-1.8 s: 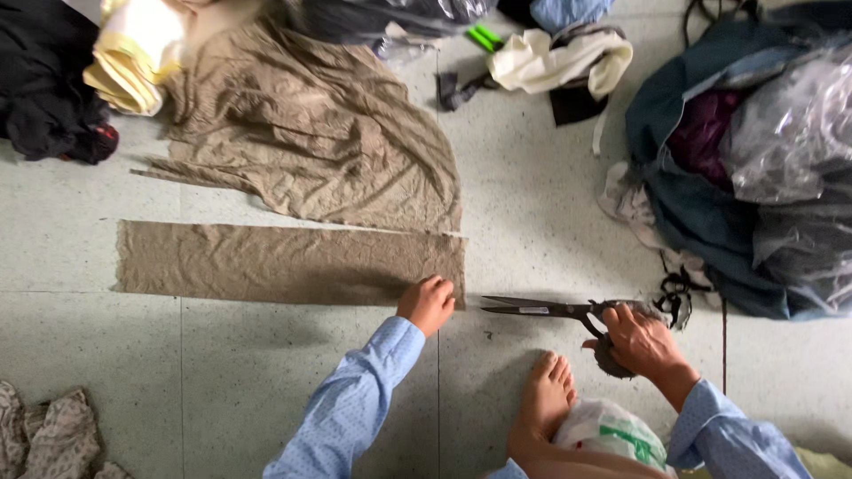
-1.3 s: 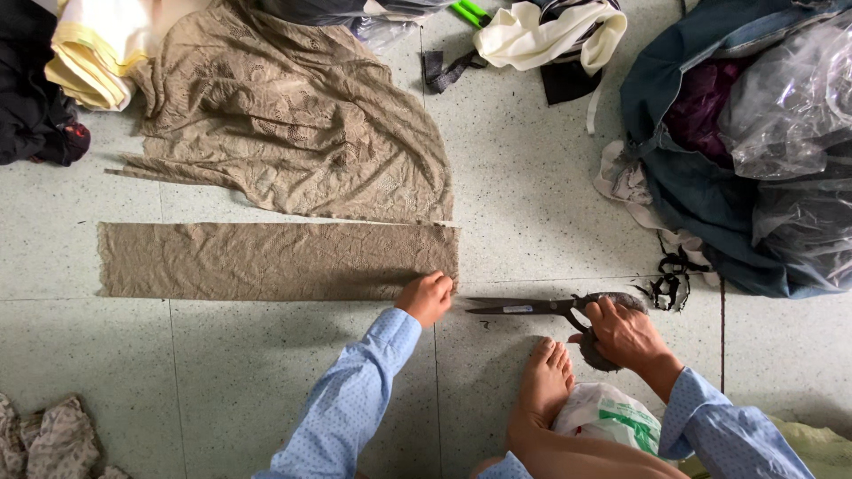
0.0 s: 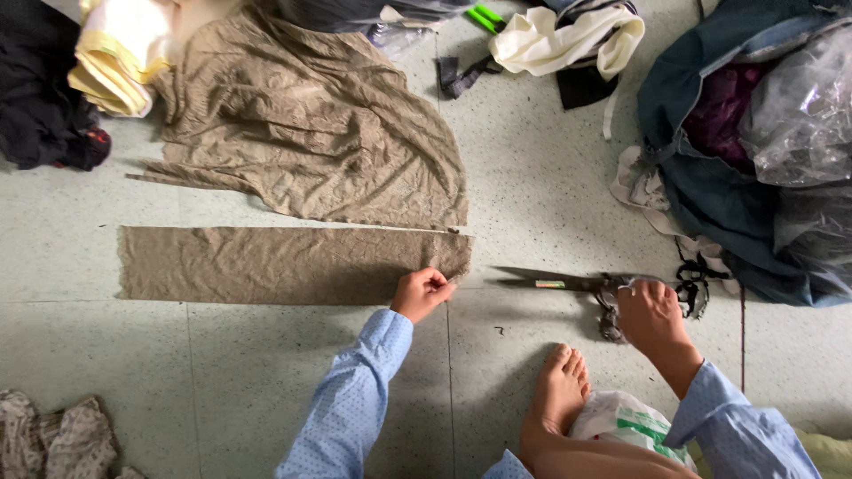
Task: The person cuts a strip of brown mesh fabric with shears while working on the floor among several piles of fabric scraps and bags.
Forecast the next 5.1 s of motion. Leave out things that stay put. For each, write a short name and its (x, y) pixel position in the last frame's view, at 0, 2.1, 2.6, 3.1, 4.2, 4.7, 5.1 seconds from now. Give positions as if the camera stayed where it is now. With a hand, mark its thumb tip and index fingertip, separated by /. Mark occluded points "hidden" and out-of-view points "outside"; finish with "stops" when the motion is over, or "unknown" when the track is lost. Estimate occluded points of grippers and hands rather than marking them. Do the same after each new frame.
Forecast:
large black shears: (586, 285) hidden hidden (585, 271) (548, 268) (548, 267) (555, 271)
brown mesh fabric strip: (294, 266) (305, 260) (302, 261) (309, 264) stops
left hand: (449, 288)/(447, 286) (444, 270)/(443, 278) (440, 276)/(444, 283) (450, 268)/(454, 273) (463, 271)/(464, 275) (435, 275)/(445, 263) (434, 288)/(448, 270)

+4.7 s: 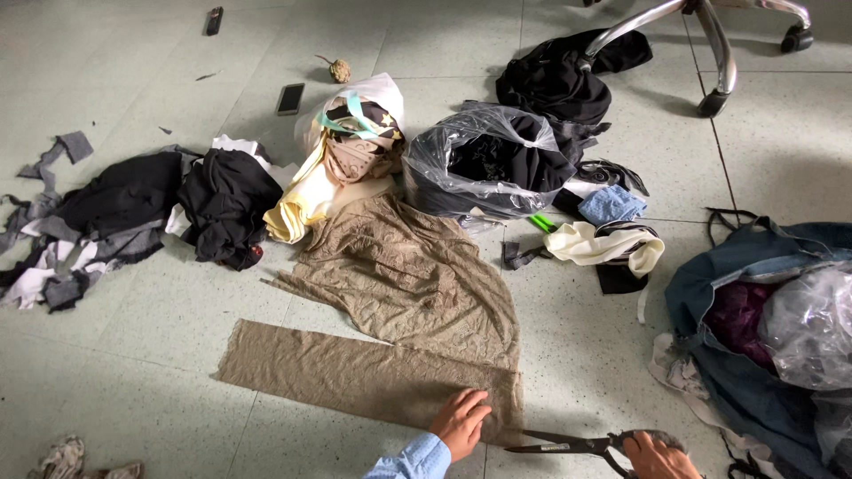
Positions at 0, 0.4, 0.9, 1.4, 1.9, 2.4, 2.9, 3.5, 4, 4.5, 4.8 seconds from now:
large black shears: (590, 446) (599, 454) (598, 454) (600, 463) (582, 458) (591, 449) (588, 444) (590, 445) (579, 422) stops
left hand: (476, 420)/(487, 410) (473, 433)/(489, 418) (475, 467)/(475, 464) (492, 426)/(511, 404) (504, 418)/(523, 397) (507, 412)/(523, 388) (511, 407)/(526, 381) (511, 410)/(524, 381) (510, 399)/(523, 369) stops
right hand: outside/(628, 450) outside/(636, 459) outside/(641, 462) outside/(643, 471) outside/(626, 471) outside/(636, 461) outside/(633, 457) outside/(629, 451) (601, 457)/(621, 429) (590, 449)/(611, 430) (597, 447)/(616, 426)

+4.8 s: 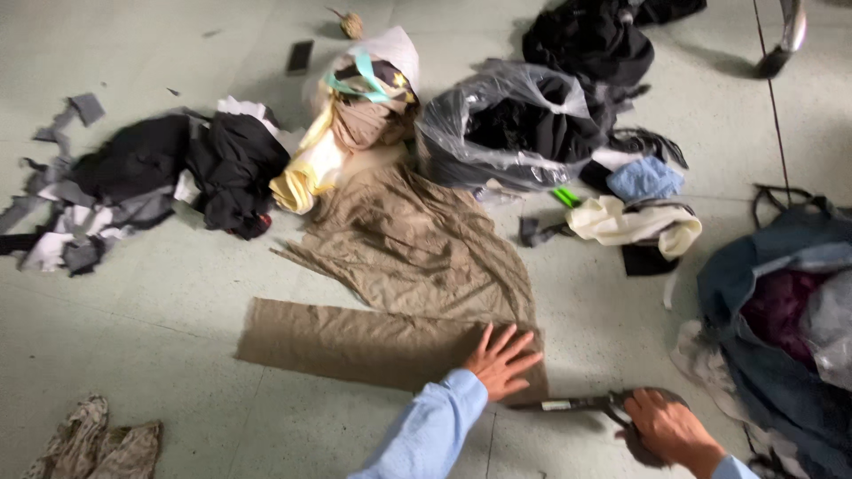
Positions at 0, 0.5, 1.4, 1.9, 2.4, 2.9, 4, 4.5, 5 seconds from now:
large black shears: (592, 403) (592, 411) (572, 410) (561, 413) (536, 401) (556, 414) (572, 424) (566, 424) (555, 420)
brown mesh fabric strip: (394, 350) (391, 349) (393, 349) (394, 350) (396, 344) (411, 359) (419, 359) stops
left hand: (529, 385)/(542, 354) (510, 382)/(531, 366) (511, 383)/(531, 365) (512, 384)/(532, 366) (515, 374)/(533, 354) (476, 377)/(497, 358) (517, 388)/(536, 365) (520, 388)/(539, 363) (499, 368)/(516, 346)
right hand: (610, 434)/(632, 414) (640, 455)/(634, 416) (616, 455)/(611, 422) (602, 447)/(598, 426) (551, 432)/(572, 412) (567, 444)/(593, 430) (619, 473)/(612, 433) (616, 467)/(605, 434) (604, 468)/(595, 431)

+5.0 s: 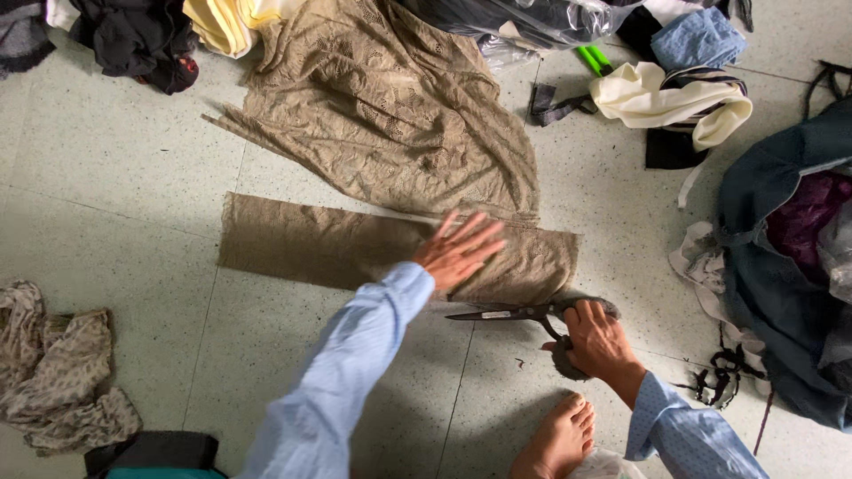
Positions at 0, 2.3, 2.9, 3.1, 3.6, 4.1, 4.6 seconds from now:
large black shears: (532, 313) (530, 302) (529, 305) (527, 307) (530, 304) (521, 305) (522, 298)
left hand: (484, 264)/(507, 242) (453, 284)/(469, 251) (456, 279)/(474, 248) stops
right hand: (573, 355)/(572, 325) (556, 300)/(565, 305) (542, 339)/(566, 310) (537, 341)/(564, 314) (539, 340)/(567, 311) (531, 338)/(557, 315) (531, 313)/(553, 305)

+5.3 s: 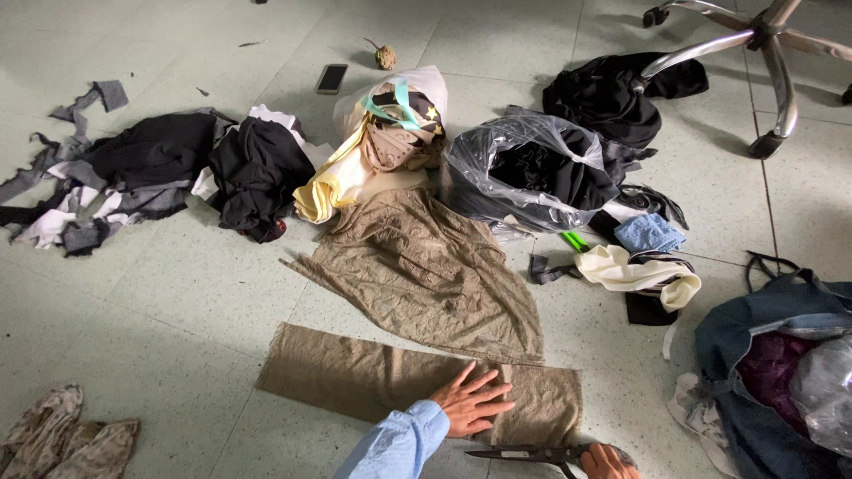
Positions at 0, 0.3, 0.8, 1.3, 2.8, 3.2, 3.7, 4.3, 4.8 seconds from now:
left hand: (492, 425)/(514, 404) (496, 425)/(518, 400) (487, 411)/(507, 388) (476, 416)/(497, 393) (361, 383)/(338, 360) (356, 393)/(320, 378) (323, 393)/(300, 414) (320, 390)/(310, 397) (313, 394)/(302, 399)
right hand: (564, 470)/(587, 467) outside/(584, 468) outside/(597, 475) outside/(578, 464) outside/(600, 455) outside/(597, 455) outside/(595, 468) outside outside/(606, 468)

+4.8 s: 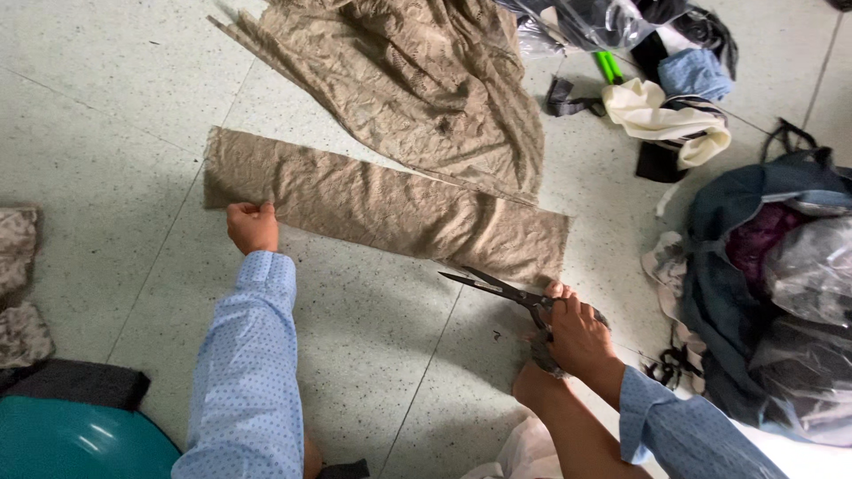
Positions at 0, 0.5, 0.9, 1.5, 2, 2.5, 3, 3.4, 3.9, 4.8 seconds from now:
large black shears: (522, 297) (509, 287) (490, 283) (484, 277) (457, 264) (426, 247) (394, 227) (378, 219) (361, 215) (352, 205)
brown mesh fabric strip: (386, 206) (385, 208) (390, 218) (395, 220) (387, 224) (380, 218) (367, 211) (355, 204) (349, 200) (344, 202)
left hand: (266, 204)/(254, 208) (228, 168)/(221, 161) (220, 149)/(218, 145) (218, 146)/(216, 140) (217, 136)/(215, 131) (208, 126)/(210, 122) (210, 119)/(211, 121) (206, 117)/(210, 121) (196, 114)/(200, 117) (181, 118)/(197, 114)
right hand: (551, 347)/(563, 301) (540, 338)/(549, 303) (513, 324)/(527, 297) (521, 327)/(518, 300) (484, 303)/(485, 284) (431, 290)/(458, 270) (395, 273)/(430, 250) (379, 265)/(412, 235) (361, 260)/(398, 237) (355, 251)/(392, 240)

